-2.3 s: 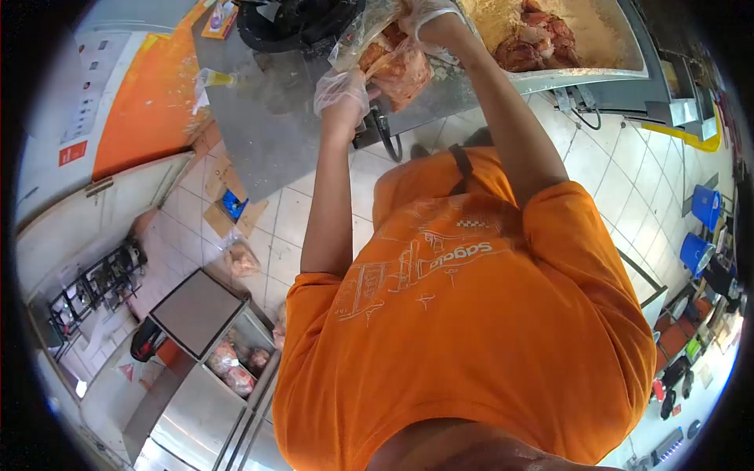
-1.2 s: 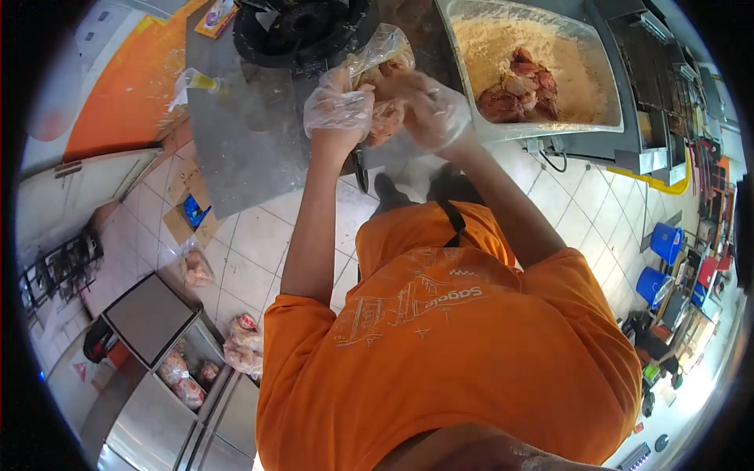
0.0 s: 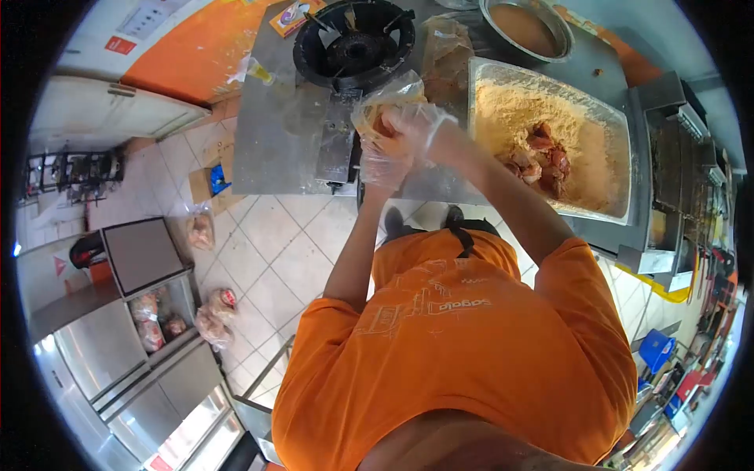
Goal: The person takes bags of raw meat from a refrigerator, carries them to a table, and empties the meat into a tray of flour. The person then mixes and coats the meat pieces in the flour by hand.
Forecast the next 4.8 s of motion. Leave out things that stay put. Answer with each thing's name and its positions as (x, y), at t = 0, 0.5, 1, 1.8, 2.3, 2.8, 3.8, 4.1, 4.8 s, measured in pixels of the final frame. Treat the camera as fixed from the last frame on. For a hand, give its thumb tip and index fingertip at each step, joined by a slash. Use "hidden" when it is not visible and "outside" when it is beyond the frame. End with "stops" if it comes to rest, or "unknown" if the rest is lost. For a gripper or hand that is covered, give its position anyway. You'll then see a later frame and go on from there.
clear plastic meat bag with white label: (386, 118) (412, 122) (428, 143) (487, 131) (506, 135) (566, 112) (581, 109) (596, 105) (592, 106)
left hand: (412, 147)/(397, 130) (426, 153)/(405, 127) (422, 170)/(405, 149) (462, 119)/(454, 110) (475, 100)/(461, 90) (562, 75)/(547, 42) (583, 69)/(557, 37) (601, 75)/(577, 37) (581, 42)/(565, 30)
right hand: (397, 141)/(395, 124) (415, 139)/(410, 121) (433, 141)/(435, 122) (529, 160)/(532, 144) (533, 167)/(549, 130) (575, 154)/(587, 129) (579, 136)/(605, 131) (598, 144)/(608, 137) (593, 153)/(606, 142)

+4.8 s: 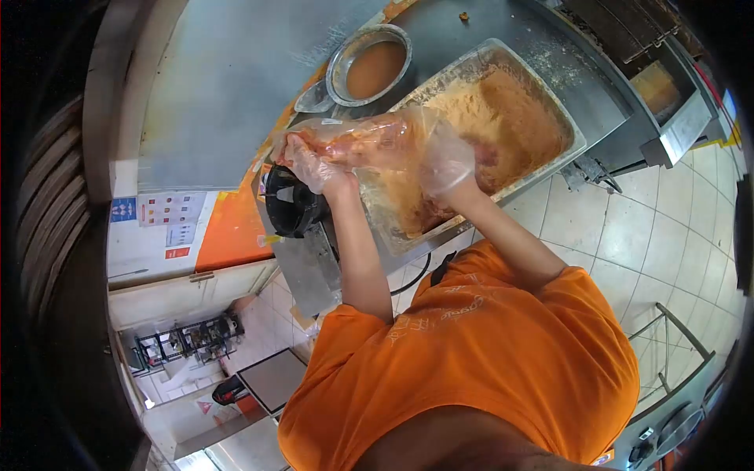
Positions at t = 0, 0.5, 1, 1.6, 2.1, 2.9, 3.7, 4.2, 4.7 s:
clear plastic meat bag with white label: (363, 142) (347, 152) (360, 155) (363, 164) (358, 169) (356, 171) (357, 171) (360, 173) (364, 174)
left hand: (289, 142)/(291, 133) (283, 155)/(291, 139) (305, 180)/(327, 143) (310, 188)/(331, 151) (300, 185)/(318, 151) (323, 191)/(317, 153) (310, 189)/(326, 144) (313, 191)/(324, 150) (317, 186)/(330, 150)
right hand: (421, 159)/(420, 136) (404, 166)/(421, 162) (401, 165)/(387, 137) (415, 135)/(410, 120) (422, 159)/(404, 143) (399, 169)/(394, 158) (402, 196)/(397, 190) (406, 198)/(400, 189) (413, 202)/(409, 190)

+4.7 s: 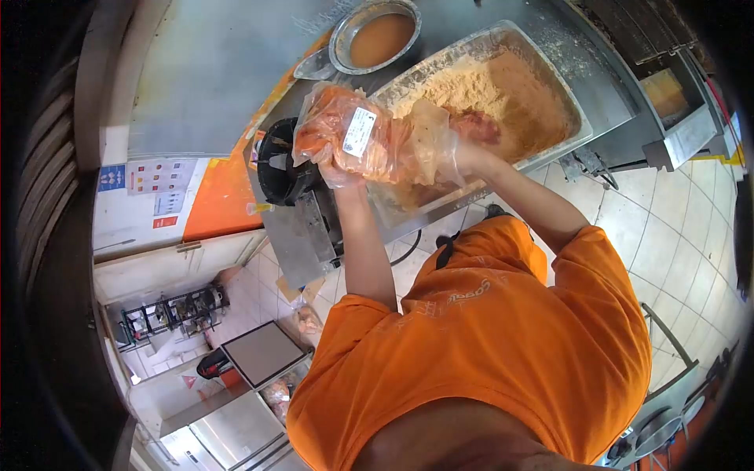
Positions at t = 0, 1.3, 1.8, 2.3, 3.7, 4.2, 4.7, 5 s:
clear plastic meat bag with white label: (366, 139) (373, 130) (365, 129) (358, 115) (370, 105) (387, 101) (410, 86) (420, 95)
left hand: (316, 148)/(332, 113) (311, 134)/(332, 105) (301, 132)/(323, 96) (298, 112)/(302, 86) (287, 104)/(298, 80) (326, 82)/(324, 75) (405, 76)/(402, 67) (401, 86)/(408, 74)
right hand: (415, 172)/(411, 159) (437, 158)/(425, 145) (431, 158)/(417, 138) (432, 140)/(417, 126) (447, 132)/(437, 119) (435, 130)/(434, 110) (407, 107)/(434, 69) (413, 101)/(428, 76)

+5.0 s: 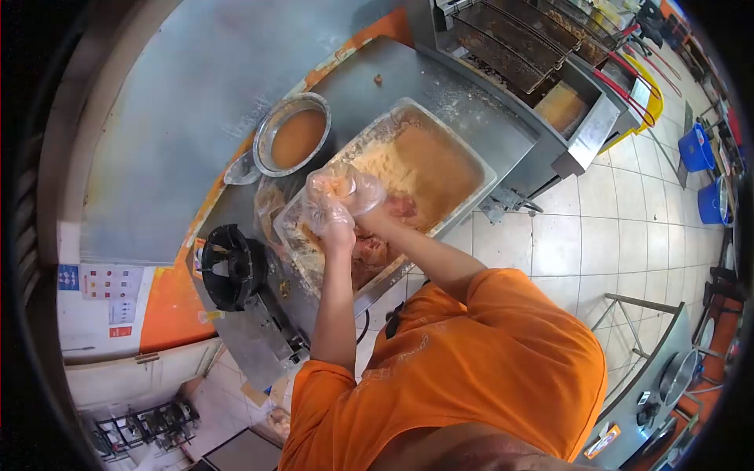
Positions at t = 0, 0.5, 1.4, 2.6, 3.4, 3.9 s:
clear plastic meat bag with white label: (337, 188) (353, 146) (329, 137) (271, 216) (272, 231) (272, 231)
raw meat piece: hidden hidden hidden hidden (348, 232) (352, 203)
left hand: (319, 185)/(323, 172) (321, 210)/(302, 193) (339, 195)/(318, 178) (237, 307)/(236, 303) (310, 259)/(306, 249) (364, 206)/(351, 195)
right hand: (331, 197)/(340, 171) (346, 161)/(340, 154) (316, 175)/(303, 170) (262, 185)/(263, 185) (354, 246)/(350, 215) (361, 220)/(345, 178)

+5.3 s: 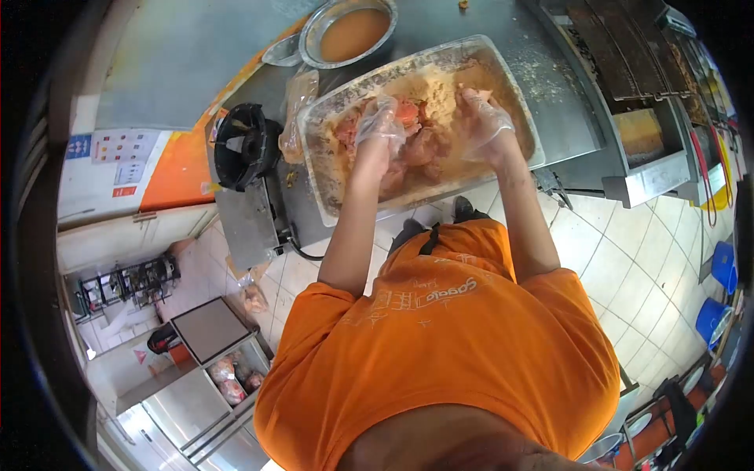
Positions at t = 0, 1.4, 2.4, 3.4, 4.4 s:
raw meat piece: (476, 104) (458, 80) (467, 87) stops
floury clump of raw meat: (422, 147) (394, 150) (382, 164) (384, 174) (398, 148)
left hand: (390, 103)/(394, 105) (391, 184)/(369, 175) (373, 186)/(368, 179) (365, 190)/(365, 183) (404, 170)/(375, 140)
right hand: (469, 92)/(467, 89) (426, 119)/(433, 98) (384, 187)/(391, 160) (395, 180)/(385, 162) (402, 162)/(397, 144)

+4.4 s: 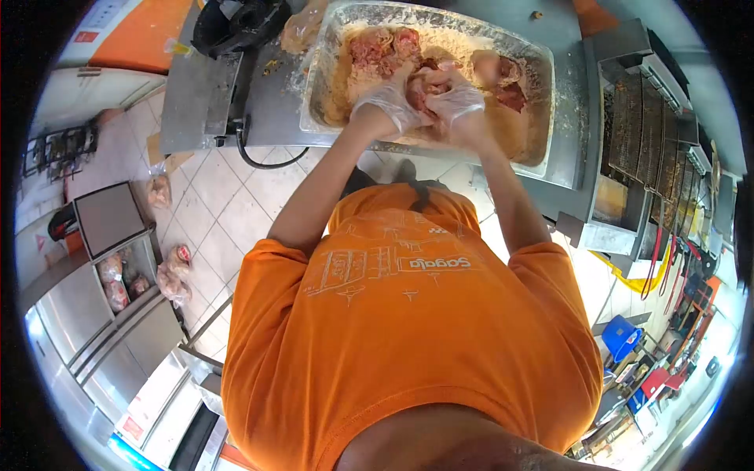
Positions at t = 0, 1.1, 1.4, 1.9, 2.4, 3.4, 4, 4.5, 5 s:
floury clump of raw meat: (426, 89) (455, 82) (456, 82) (464, 80) (496, 82) (488, 91) (511, 100) (509, 97) (519, 96)
left hand: (424, 113)/(409, 69) (448, 105)/(441, 79) (443, 92)/(435, 63) (433, 70)/(426, 43) (494, 77)/(487, 70) (486, 87)/(466, 73) (511, 87)/(498, 94) (503, 85)/(500, 83) (510, 102)/(507, 94)
right hand: (426, 104)/(431, 85) (466, 99)/(481, 72) (471, 92)/(482, 72) (481, 85)/(482, 71) (489, 88)/(504, 76) (485, 98)/(494, 89) (529, 108)/(523, 99) (534, 109)/(529, 96) (525, 106)/(536, 90)

